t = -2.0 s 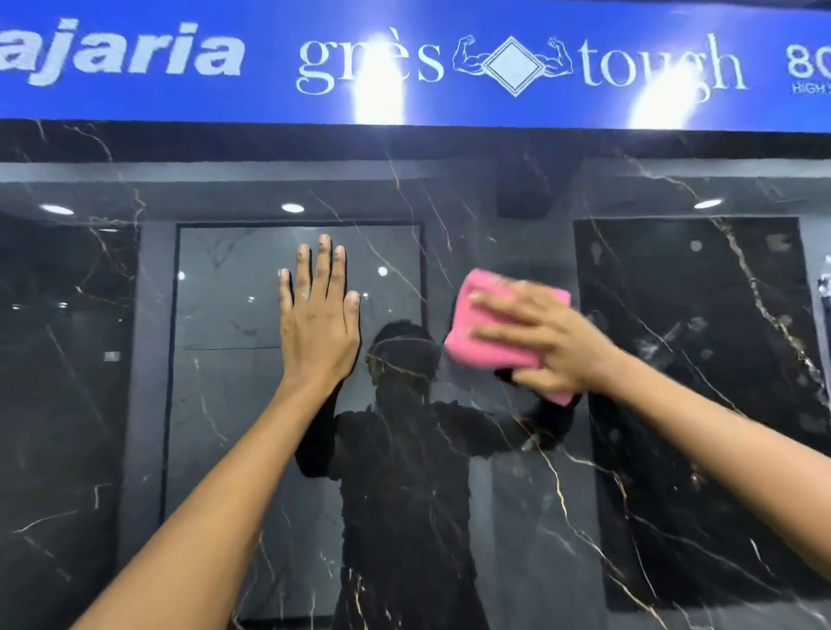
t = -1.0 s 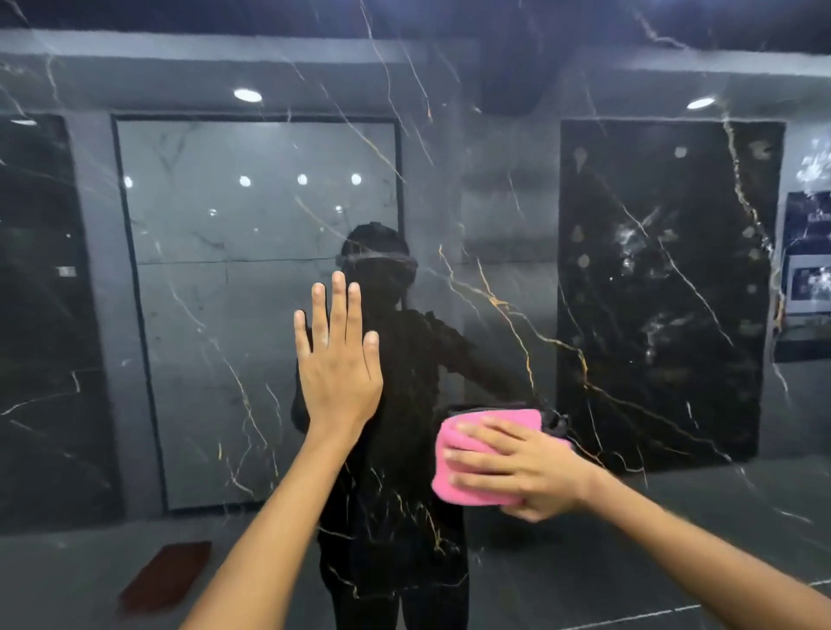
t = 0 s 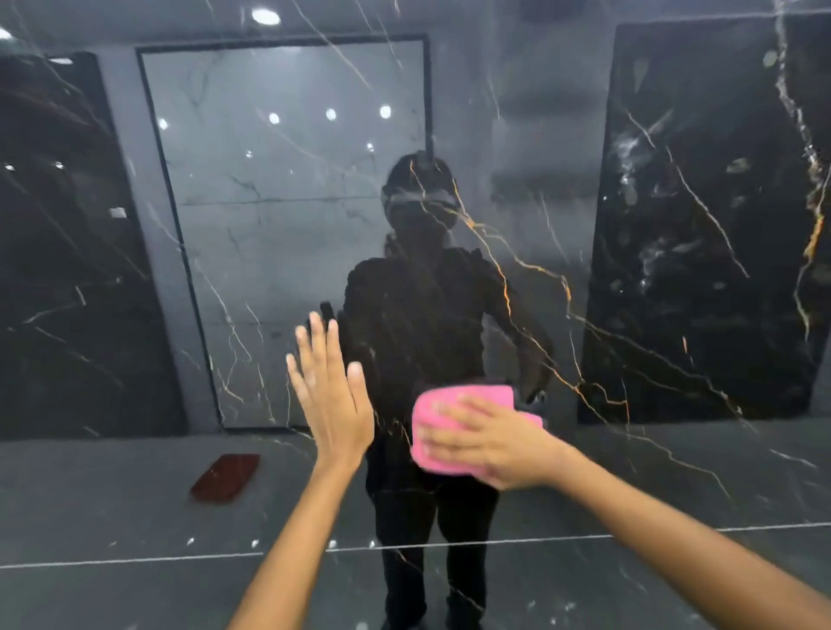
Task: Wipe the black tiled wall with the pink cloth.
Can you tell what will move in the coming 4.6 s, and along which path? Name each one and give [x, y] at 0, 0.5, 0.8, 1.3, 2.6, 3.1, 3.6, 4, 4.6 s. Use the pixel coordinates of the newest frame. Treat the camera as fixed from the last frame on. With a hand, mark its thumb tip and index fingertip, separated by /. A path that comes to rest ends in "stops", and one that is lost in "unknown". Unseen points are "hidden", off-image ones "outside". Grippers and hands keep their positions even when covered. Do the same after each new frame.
pink cloth: [467, 429] [446, 421] [511, 411] [449, 393] [556, 339] [533, 306] [626, 332] [727, 181] [741, 60]
left hand: [341, 366]/[317, 325] [323, 390]/[301, 352] [325, 389]/[304, 351] [240, 422]/[215, 387] [411, 365]/[392, 325] [410, 364]/[390, 325] [428, 354]/[405, 317] [511, 179]/[483, 130] [510, 176]/[482, 125]
right hand: [486, 463]/[432, 446] [450, 452]/[402, 428] [501, 422]/[468, 386] [442, 426]/[407, 384] [533, 399]/[515, 356] [518, 341]/[500, 291] [598, 366]/[584, 322] [707, 188]/[716, 132] [715, 85]/[707, 21]

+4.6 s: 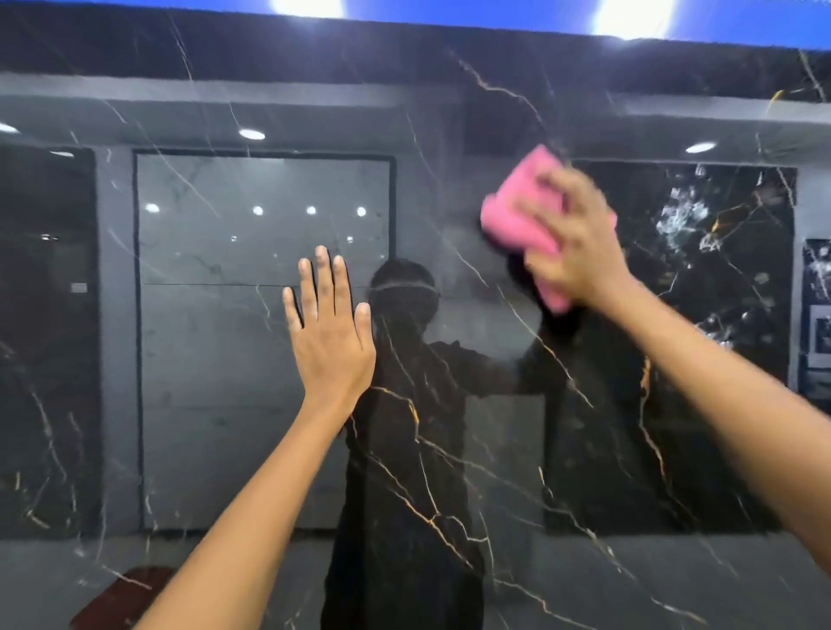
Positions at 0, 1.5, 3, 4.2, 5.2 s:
pink cloth: [545, 221] [532, 179] [566, 227] [622, 442] [612, 613]
left hand: [354, 302]/[327, 257] [345, 245]/[320, 198] [457, 203]/[428, 159] [444, 437]/[426, 393] [482, 503]/[461, 458]
right hand: [531, 238]/[514, 190] [524, 211]/[500, 163] [573, 242]/[536, 206] [613, 454]/[577, 417] [619, 624]/[564, 600]

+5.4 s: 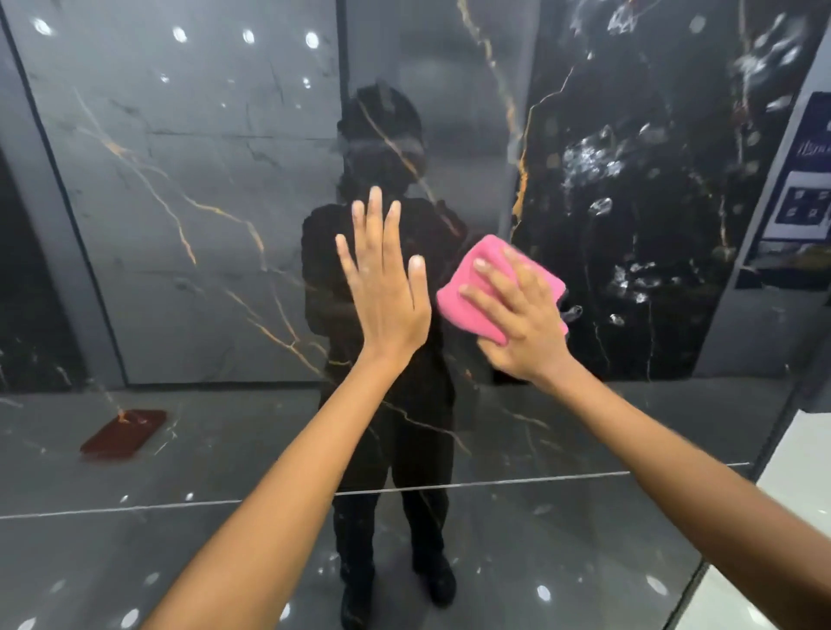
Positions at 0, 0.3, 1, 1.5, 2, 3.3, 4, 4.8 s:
pink cloth: [500, 292] [572, 293] [691, 87] [646, 104] [703, 60] outside outside [616, 162]
left hand: [412, 245]/[390, 195] [427, 214]/[403, 164] [424, 213]/[399, 164] [425, 213]/[398, 164] [440, 72]/[417, 10] outside outside [454, 199]/[425, 149]
right hand: [479, 339]/[455, 298] [556, 325]/[527, 286] [650, 123]/[656, 47] [625, 144]/[613, 74] [694, 78]/outside outside [547, 37]/outside [614, 176]/[587, 123]

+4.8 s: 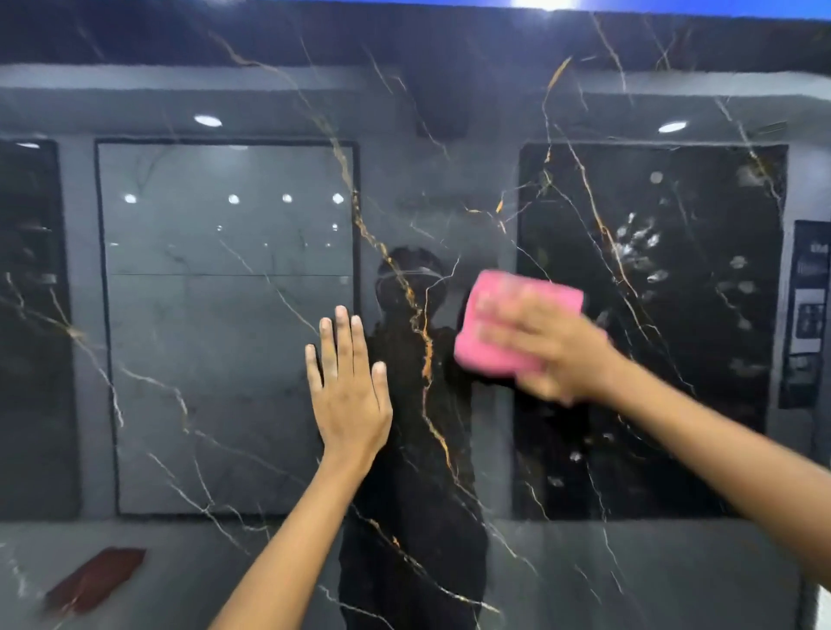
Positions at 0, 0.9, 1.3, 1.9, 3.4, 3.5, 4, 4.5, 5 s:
pink cloth: [517, 326] [447, 286] [509, 315] [551, 371] outside [608, 498] [687, 526] [680, 495] [636, 487]
left hand: [369, 360]/[343, 318] [366, 367]/[346, 322] [370, 378]/[349, 335] [393, 495]/[366, 453] [396, 501]/[374, 459] [422, 506]/[398, 464] [501, 507]/[472, 467] stops
right hand: [521, 336]/[482, 296] [445, 330]/[401, 286] [502, 348]/[473, 302] [544, 391]/[513, 357] [609, 625]/[547, 617] [605, 524]/[562, 495] [676, 529]/[639, 498] [671, 513]/[633, 491] [633, 484]/[588, 453]

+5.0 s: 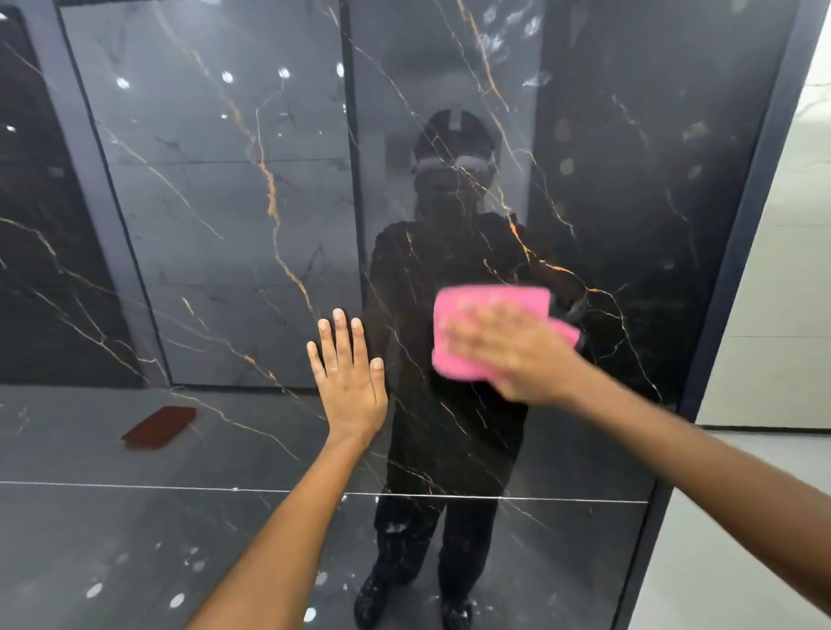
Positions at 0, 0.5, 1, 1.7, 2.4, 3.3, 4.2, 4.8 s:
pink cloth: [496, 333] [573, 132] [534, 195] outside outside outside outside outside
left hand: [369, 354]/[344, 314] [342, 121]/[317, 72] [351, 102]/[317, 41] [349, 101]/[317, 40] [321, 15]/outside outside outside outside
right hand: [498, 330]/[450, 299] [547, 174]/[526, 104] [535, 202]/[491, 157] outside outside outside outside outside

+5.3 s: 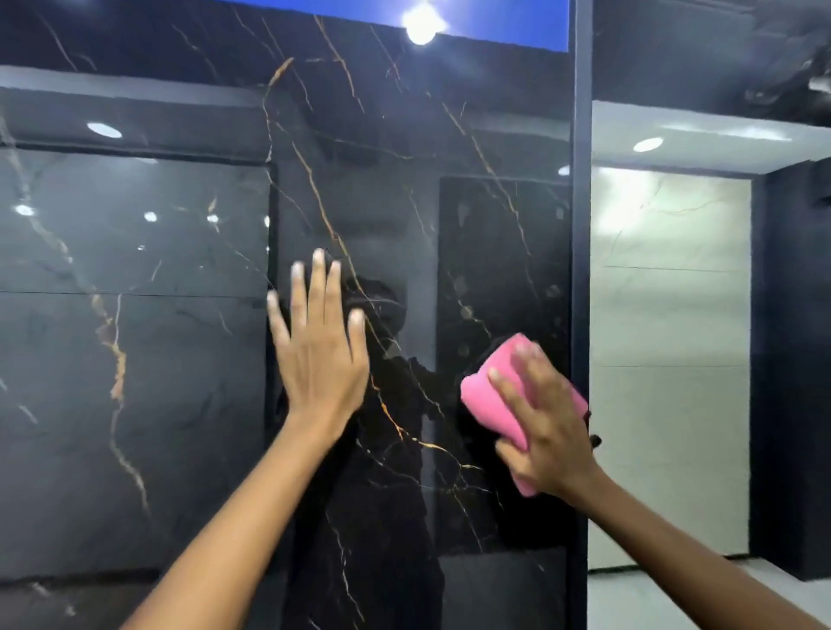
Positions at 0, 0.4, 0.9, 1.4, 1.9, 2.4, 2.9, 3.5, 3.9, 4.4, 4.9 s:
pink cloth: [522, 403] [467, 383] [454, 371] [536, 376] [558, 410] [515, 449] [496, 541] [514, 549] outside outside outside
left hand: [352, 311]/[327, 263] [330, 399]/[302, 353] [330, 400]/[306, 355] [330, 419]/[306, 372] [333, 551]/[309, 502] [330, 554]/[308, 506] [280, 619]/[251, 569] [283, 616]/[254, 569] [284, 619]/[256, 570] outside/[135, 601] outside/[110, 617]
right hand: [499, 436]/[491, 367] [459, 422]/[427, 365] [443, 438]/[407, 399] [518, 402]/[516, 340] [527, 446]/[550, 383] [489, 475]/[489, 411] [482, 552]/[452, 504] [505, 579]/[496, 530] outside outside outside

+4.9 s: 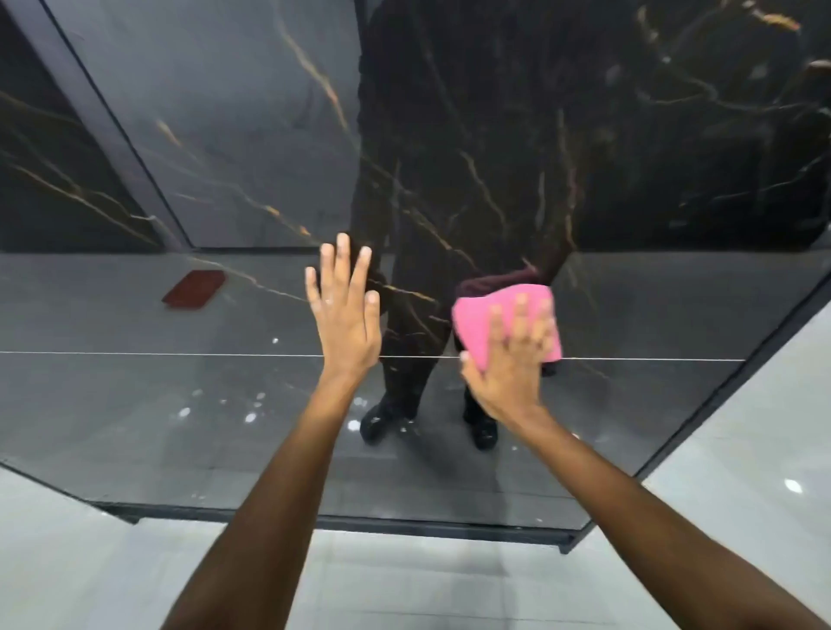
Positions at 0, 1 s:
pink cloth: [506, 326] [318, 337]
left hand: [355, 284]/[340, 242] [74, 267]/[38, 224]
right hand: [446, 350]/[468, 295] [296, 337]/[301, 295]

